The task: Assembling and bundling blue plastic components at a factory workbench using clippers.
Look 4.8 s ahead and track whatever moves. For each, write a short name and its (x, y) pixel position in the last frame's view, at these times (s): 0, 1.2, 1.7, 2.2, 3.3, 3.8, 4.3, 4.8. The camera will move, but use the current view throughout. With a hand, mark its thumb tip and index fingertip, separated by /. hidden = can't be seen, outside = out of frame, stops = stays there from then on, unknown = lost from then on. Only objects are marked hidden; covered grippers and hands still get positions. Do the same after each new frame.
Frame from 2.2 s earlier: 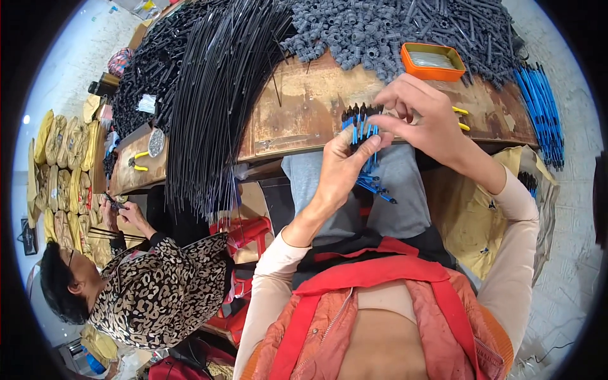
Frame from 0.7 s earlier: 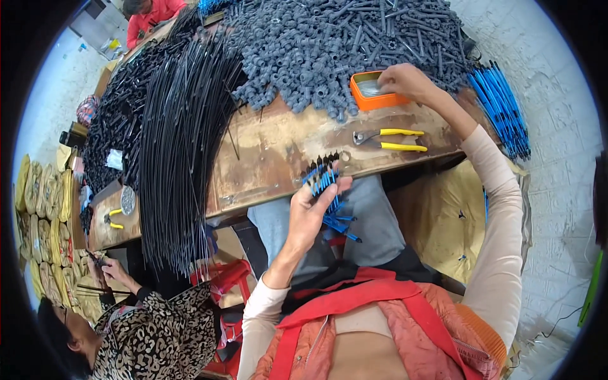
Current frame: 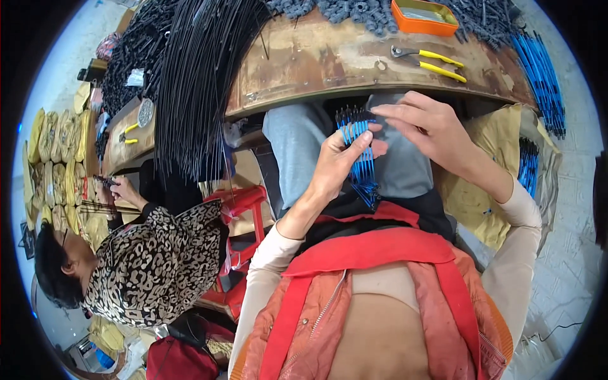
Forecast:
bundle of blue ribs with black tips: (361, 157) (362, 164) (364, 163) (365, 168) (368, 130) (363, 128) (349, 111) (345, 109)
thin metal wire: (372, 113) (377, 123) (375, 122) (371, 126) (373, 109) (362, 101) (339, 89) (338, 86)
left hand: (368, 134)/(377, 129) (367, 137)/(381, 138) (366, 134)/(385, 137) (369, 138)/(388, 142) (382, 112)/(390, 100) (377, 112)/(386, 104) (361, 102)/(369, 94) (360, 99)/(368, 91)
right hand: (400, 124)/(382, 110) (403, 134)/(387, 120) (408, 130)/(391, 117) (399, 133)/(380, 120) (423, 23)/(422, 21) (423, 13)/(422, 11) (401, 82)/(377, 59) (396, 78)/(371, 56)

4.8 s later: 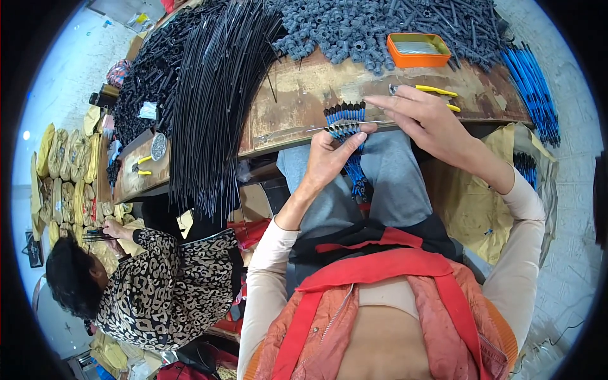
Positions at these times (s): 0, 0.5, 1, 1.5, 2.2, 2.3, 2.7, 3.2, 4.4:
right hand: (394, 116)/(371, 97) (395, 106)/(376, 96) (393, 106)/(373, 95) (388, 111)/(368, 94) (390, 110)/(369, 93) (390, 109)/(369, 93) (389, 107)/(367, 94) (385, 109)/(363, 95) (409, 103)/(395, 89)

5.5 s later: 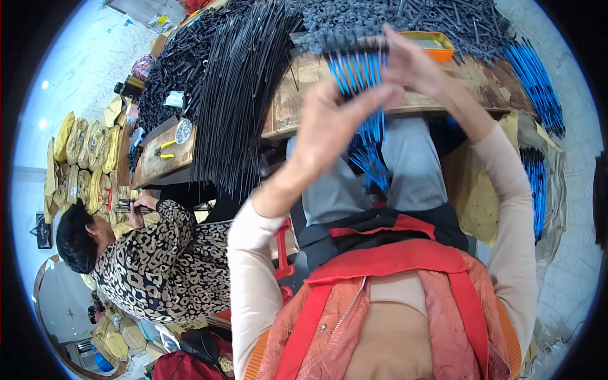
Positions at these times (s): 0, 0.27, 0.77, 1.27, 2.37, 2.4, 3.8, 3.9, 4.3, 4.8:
bundle of blue ribs with black tips: (364, 109) (338, 77) (358, 150) (351, 126) (358, 142) (355, 142) (362, 142) stops
thin metal wire: hidden hidden (351, 154) hidden (366, 135) (363, 135) (381, 138) stops
thin metal wire: hidden hidden (354, 133) hidden (355, 128) (351, 129) (367, 131) stops
left hand: (382, 90)/(386, 76) (316, 13)/(325, 3) (368, 153)/(374, 139) (365, 120)/(366, 106) (360, 137)/(369, 111) (360, 137)/(368, 110) (352, 139)/(368, 104) (353, 138)/(367, 103) unknown
right hand: (389, 30)/(360, 44) (380, 84)/(332, 112) (374, 110)/(345, 134) (347, 117)/(338, 109) (394, 91)/(377, 66) (397, 66)/(383, 51) (373, 87)/(372, 83) (375, 92)/(370, 87) (376, 92)/(363, 81) (376, 90)/(366, 82)

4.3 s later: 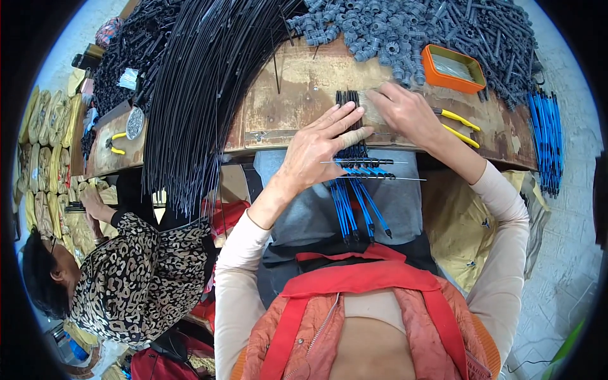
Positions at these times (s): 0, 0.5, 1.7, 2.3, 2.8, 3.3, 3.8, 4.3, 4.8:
bundle of blue ribs with black tips: (354, 172) (354, 172) (355, 171) (354, 170) (353, 169) (351, 166) (354, 171) (372, 194) (362, 175)
thin metal wire: (380, 177) (380, 173) (388, 171) (388, 171) (386, 167) (383, 162) hidden hidden hidden
thin metal wire: (364, 162) (365, 160) (373, 157) (373, 157) (372, 153) (370, 150) hidden hidden hidden
thin metal wire: (365, 95) (366, 94) (355, 92) (352, 92) hidden hidden hidden hidden hidden
right hand: (383, 109)/(371, 93) (384, 106)/(374, 94) (374, 100)/(356, 87) (371, 98)/(354, 86) (375, 102)/(365, 89) (376, 98)/(371, 87) (341, 170)/(334, 138) (355, 200)/(343, 174) (357, 183)/(345, 154)

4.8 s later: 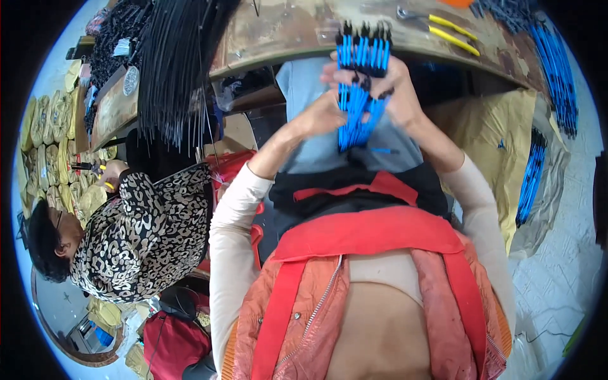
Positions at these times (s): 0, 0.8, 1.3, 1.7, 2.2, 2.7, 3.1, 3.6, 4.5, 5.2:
bundle of blue ribs with black tips: (361, 85) (357, 82) (349, 83) (342, 86) (346, 85) (345, 86) (344, 85) (344, 81) (343, 83) (345, 86)
thin metal wire: hidden (367, 45) (345, 32) (336, 33) stops
gray plastic hub: hidden outside (288, 37) (292, 31) (301, 23) (302, 24) (303, 25) (307, 24) stops
left hand: (362, 124)/(366, 111) outside (290, 37)/(284, 25) (286, 34)/(285, 19) (290, 28)/(294, 12) (292, 29)/(296, 13) (292, 30)/(296, 14) (296, 30)/(302, 18) (294, 35)/(299, 21) (303, 34)/(296, 26)
right hand: (351, 82)/(337, 59) (338, 81)/(330, 63) (330, 73)/(323, 60) (332, 76)/(325, 63) (330, 77)/(328, 67) (331, 76)/(327, 69) (330, 75)/(326, 69) (329, 71)/(325, 66) (328, 72)/(326, 62) (328, 75)/(326, 68)

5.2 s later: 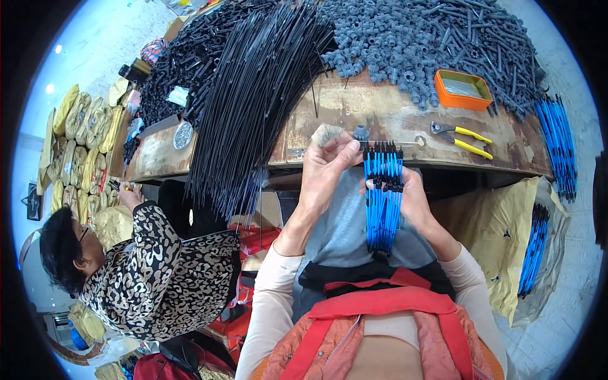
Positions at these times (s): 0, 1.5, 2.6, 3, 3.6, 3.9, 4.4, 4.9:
bundle of blue ribs with black tips: (383, 195) (384, 194) (381, 191) (380, 191) (383, 193) (384, 194) (384, 198) (385, 212)
thin metal wire: (385, 146) (383, 145) (379, 136) (381, 138) (385, 135) (386, 135) (385, 135) (391, 151)
gray plastic hub: (361, 135) (364, 136) (361, 130) (362, 129) (366, 133) (368, 136) (365, 141) (371, 157)
left hand: (356, 146)/(350, 136) (369, 154)/(358, 125) (361, 144)/(354, 124) (361, 144)/(359, 127) (361, 144)/(368, 127) (362, 146)/(369, 130) (358, 151)/(368, 130) (363, 163)/(377, 140)
right hand: (371, 185)/(368, 175) (372, 186)/(370, 178) (383, 174)/(375, 167) (384, 171)/(376, 165) (385, 173)/(373, 171) (386, 171)/(374, 174) (384, 180)/(371, 181) (386, 198)/(375, 193)

